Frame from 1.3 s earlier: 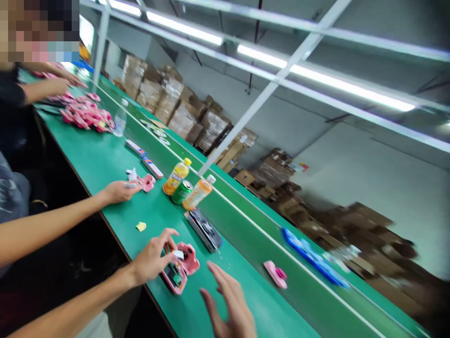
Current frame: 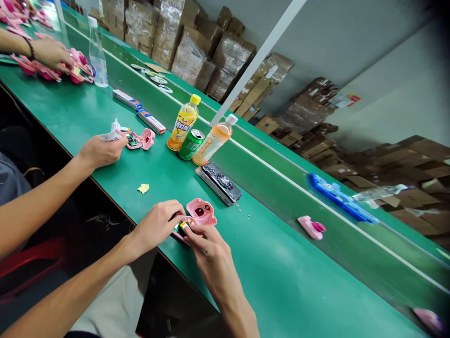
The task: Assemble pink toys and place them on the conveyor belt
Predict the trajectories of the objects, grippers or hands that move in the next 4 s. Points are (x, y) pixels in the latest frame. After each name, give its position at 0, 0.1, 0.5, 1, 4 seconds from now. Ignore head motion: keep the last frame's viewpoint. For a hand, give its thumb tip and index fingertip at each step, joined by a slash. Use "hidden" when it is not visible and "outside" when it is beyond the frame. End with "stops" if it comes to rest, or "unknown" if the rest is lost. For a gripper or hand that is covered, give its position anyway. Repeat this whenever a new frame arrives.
pink toy camera: (193, 221) (193, 220) (193, 225) (195, 224) (199, 200)
left hand: (185, 215)/(185, 222) (186, 215)/(185, 222) (185, 217)/(184, 224) (185, 218)/(185, 226) (191, 179)/(191, 169)
right hand: (190, 235)/(178, 229) (190, 236)/(180, 230) (192, 240)/(181, 232) (191, 241)/(184, 234) (215, 179)/(202, 185)

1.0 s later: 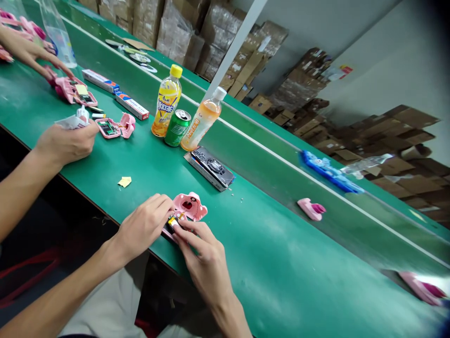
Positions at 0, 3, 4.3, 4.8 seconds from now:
pink toy camera: (183, 215) (184, 191) (180, 186) (178, 186)
left hand: (172, 210)/(173, 218) (169, 166)/(172, 154) (172, 179)/(171, 173) (162, 178)/(170, 177)
right hand: (178, 234)/(170, 226) (198, 164)/(187, 172) (184, 195)/(182, 192) (179, 202)/(180, 192)

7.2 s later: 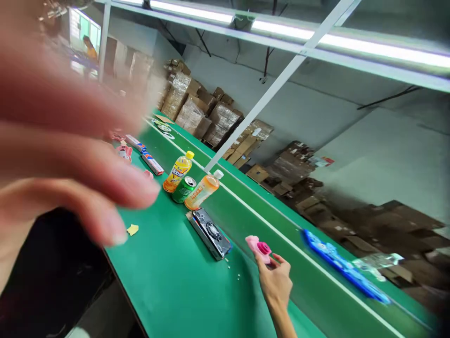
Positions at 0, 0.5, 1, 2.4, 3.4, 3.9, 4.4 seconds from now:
pink toy camera: (259, 249) (261, 251) (306, 309) stops
pink toy camera: hidden hidden (149, 178) (219, 328) (197, 333) outside outside
right hand: (256, 246)/(271, 253) (255, 250)/(278, 264) (244, 273)/(261, 268) (182, 284)/(184, 277) (189, 304)/(183, 299) unknown

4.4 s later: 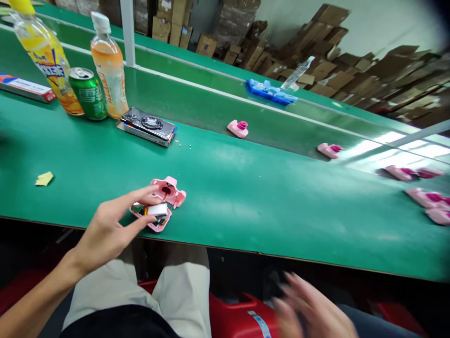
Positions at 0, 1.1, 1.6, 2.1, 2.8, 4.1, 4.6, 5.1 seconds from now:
pink toy camera: (159, 204) (161, 204) (162, 203) (159, 203) (157, 209) (126, 198) (116, 180) (122, 182)
left hand: (155, 217)/(158, 188) (144, 207)/(151, 204) (145, 208)/(150, 207) (143, 223)/(152, 210) (142, 225)/(152, 216) (101, 191)/(113, 173) (70, 173)/(105, 164) (93, 169)/(115, 161)
right hand: (262, 288)/(272, 257) (161, 234)/(153, 223) (163, 231)/(156, 224) (172, 232)/(156, 214) (180, 220)/(172, 218) (83, 161)/(135, 173) (111, 156)/(121, 161) (110, 157)/(118, 155)

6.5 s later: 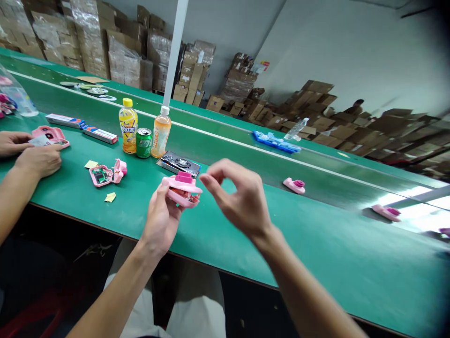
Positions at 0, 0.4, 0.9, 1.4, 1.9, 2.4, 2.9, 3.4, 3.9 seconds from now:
pink toy camera: (183, 189) (194, 198) (193, 194) (189, 199) (191, 206) (236, 177) (242, 165) stops
pink toy camera: (108, 173) (108, 173) (108, 173) (108, 173) (108, 173) (108, 173) (110, 173) (171, 207) (210, 238)
left hand: (171, 176)/(181, 182) (182, 187)/(187, 181) (181, 185)/(182, 180) (177, 191)/(179, 186) (184, 199)/(181, 196) (186, 196)/(179, 185) (133, 181)/(126, 171) (179, 212)/(178, 196) (187, 222)/(184, 211)
right hand: (198, 179)/(199, 185) (185, 205)/(190, 204) (184, 203)/(191, 193) (202, 203)/(191, 202) (202, 209)/(199, 209) (238, 181)/(242, 186) (237, 172)/(249, 168) (209, 242)/(212, 221) (216, 246)/(221, 229)

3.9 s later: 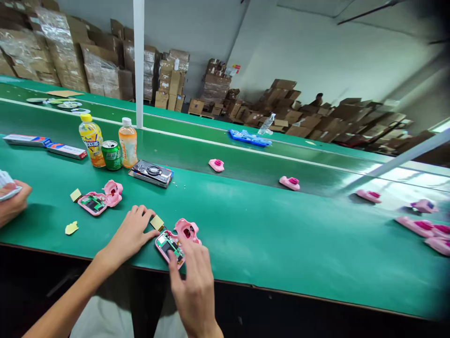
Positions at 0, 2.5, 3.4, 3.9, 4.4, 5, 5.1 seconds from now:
right hand: (176, 251)/(179, 233) outside unknown

